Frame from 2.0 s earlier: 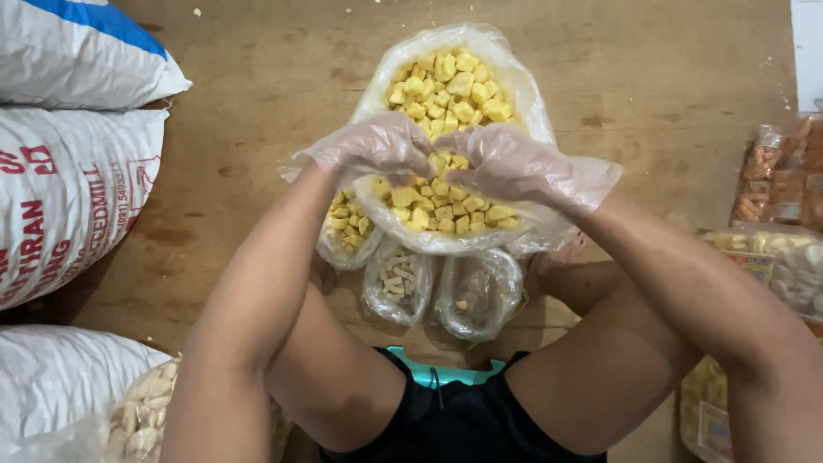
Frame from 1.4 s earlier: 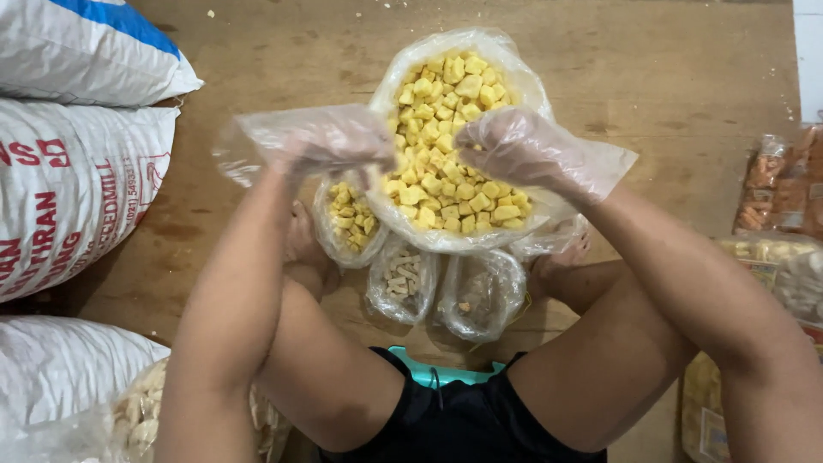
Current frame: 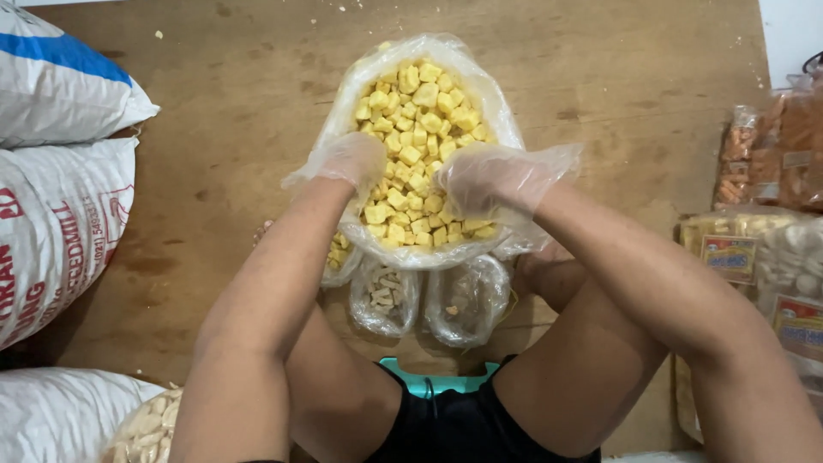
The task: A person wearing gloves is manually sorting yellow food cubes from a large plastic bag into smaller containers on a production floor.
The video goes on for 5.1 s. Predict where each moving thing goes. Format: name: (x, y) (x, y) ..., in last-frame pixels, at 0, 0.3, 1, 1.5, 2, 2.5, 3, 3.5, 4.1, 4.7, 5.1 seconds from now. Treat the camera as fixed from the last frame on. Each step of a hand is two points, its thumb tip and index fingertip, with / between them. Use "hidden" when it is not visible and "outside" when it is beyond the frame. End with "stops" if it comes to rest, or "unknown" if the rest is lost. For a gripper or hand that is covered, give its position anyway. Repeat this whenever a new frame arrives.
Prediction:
pale yellow food chip: hidden hidden (396, 161) (391, 213) (449, 272) (463, 290) stops
left hand: (378, 167)/(369, 177) (380, 171)/(369, 180) (375, 176)/(372, 186) (361, 236)/(339, 242) (380, 233)/(374, 236) (357, 163)/(364, 177) (371, 163)/(367, 172) (374, 161)/(366, 169) (368, 163)/(364, 172) (375, 165)/(373, 174) (376, 163)/(375, 171)
right hand: (456, 213)/(458, 205) (461, 209)/(459, 200) (401, 183)/(402, 166) (398, 223)/(397, 215) (432, 277)/(447, 282) (452, 228)/(445, 220) (445, 233)/(438, 223) (435, 230)/(442, 224) stops

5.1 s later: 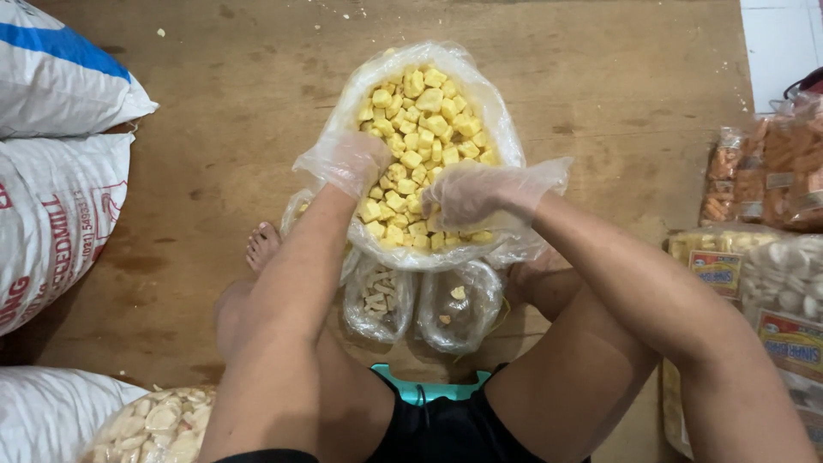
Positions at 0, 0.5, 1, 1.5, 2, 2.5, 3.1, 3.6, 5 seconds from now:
small yellow food piece: hidden hidden hidden hidden (460, 305) (437, 297) stops
left hand: (373, 165)/(372, 173) (377, 162)/(377, 169) (370, 159)/(367, 163) (389, 176)/(386, 173) (373, 186)/(362, 183) (379, 193)/(364, 179) (326, 228)/(311, 217) (339, 190)/(325, 178) (367, 177)/(357, 174)
right hand: (434, 229)/(433, 225) (435, 228)/(435, 224) (415, 187)/(399, 159) (446, 213)/(426, 214) (477, 290)/(460, 290) (445, 229)/(435, 218) (440, 219)/(433, 217) (430, 217)/(422, 215) (410, 200)/(396, 163)

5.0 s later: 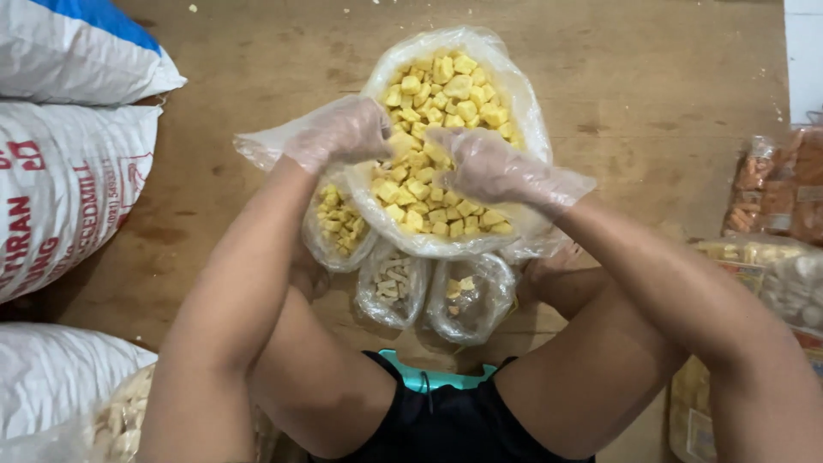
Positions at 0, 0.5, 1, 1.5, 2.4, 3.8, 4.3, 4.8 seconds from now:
round yellow food slice: hidden (422, 241) (462, 288) stops
left hand: (395, 162)/(384, 159) (404, 215)/(384, 214) (384, 173)/(379, 186) (385, 156)/(380, 170) (382, 164)/(371, 164) (325, 134)/(344, 115) (374, 150)/(350, 156) (369, 188)/(343, 199)
right hand: (439, 185)/(427, 148) (424, 249)/(431, 249) (460, 222)/(448, 220) (497, 194)/(471, 192) (488, 191)/(463, 191) (368, 140)/(373, 158) (392, 152)/(407, 156) (376, 128)/(393, 155)

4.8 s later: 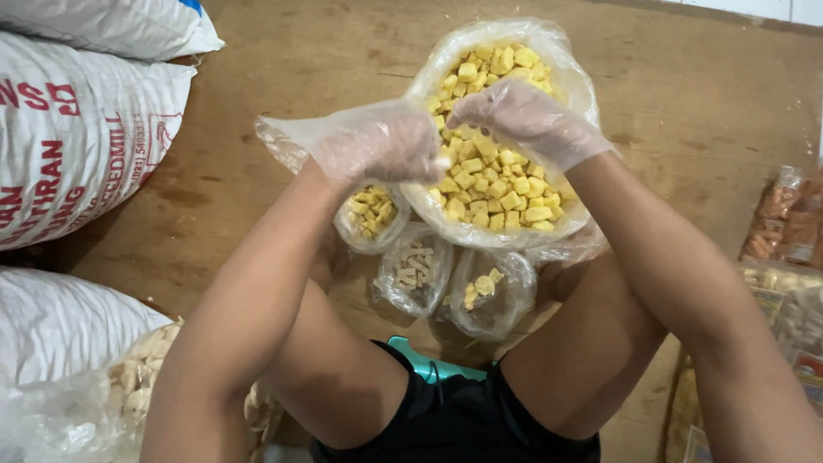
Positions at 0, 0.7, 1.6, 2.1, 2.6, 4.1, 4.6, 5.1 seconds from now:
left hand: (434, 173)/(412, 181) (419, 172)/(397, 163) (435, 129)/(427, 114) (418, 206)/(408, 206) (399, 223)/(378, 213) (394, 169)/(425, 117) (415, 183)/(398, 159) (415, 183)/(396, 163)
right hand: (452, 113)/(465, 142) (444, 125)/(449, 138) (439, 125)/(455, 142) (452, 134)/(468, 160) (429, 123)/(442, 141) (438, 151)/(433, 149) (434, 130)/(425, 117) (427, 151)/(433, 150)

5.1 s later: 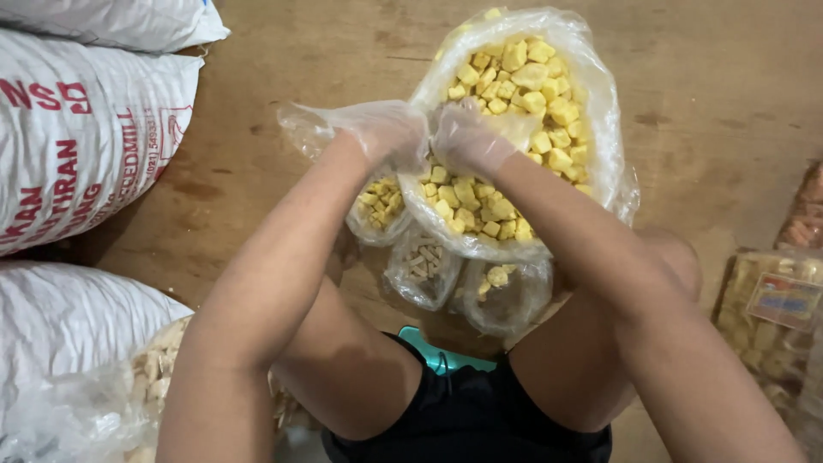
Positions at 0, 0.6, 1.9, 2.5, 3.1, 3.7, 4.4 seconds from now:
flat yellow food chunk: hidden hidden hidden hidden hidden (535, 297) (483, 293)
left hand: (423, 176)/(404, 155) (442, 133)/(432, 136) (455, 154)/(450, 150) (452, 190)/(426, 189) (428, 241)/(403, 230) (459, 150)/(452, 144) (466, 142)/(458, 145)
right hand: (436, 141)/(443, 140) (484, 158)/(484, 170) (519, 159)/(512, 152) (500, 152)/(491, 155) (503, 140)/(500, 143) (542, 227)/(545, 225) (534, 195)/(528, 189)

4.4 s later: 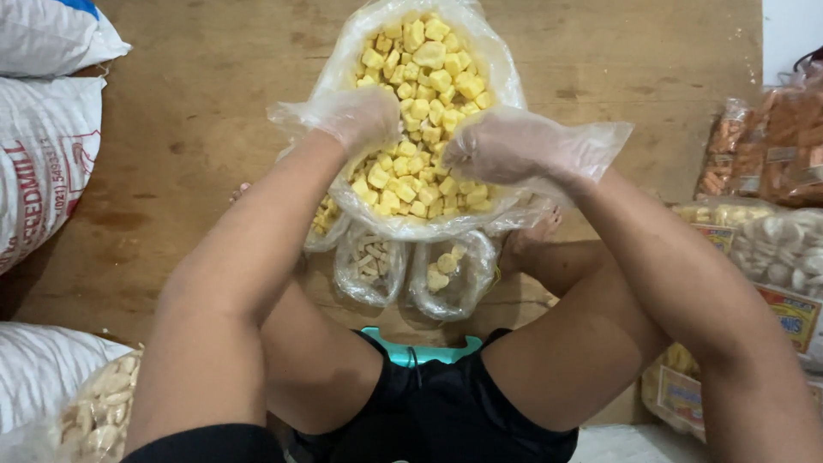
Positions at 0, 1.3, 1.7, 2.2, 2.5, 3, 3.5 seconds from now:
left hand: (389, 133)/(381, 137) (326, 221)/(309, 227) (339, 178)/(312, 197) (357, 132)/(336, 146) (384, 119)/(382, 136) (357, 247)/(328, 226) (395, 157)/(358, 165)
right hand: (450, 177)/(447, 172) (387, 114)/(406, 113) (382, 121)/(408, 138) (371, 137)/(391, 152) (388, 122)/(406, 137) (423, 120)/(407, 127) (409, 117)/(407, 124)

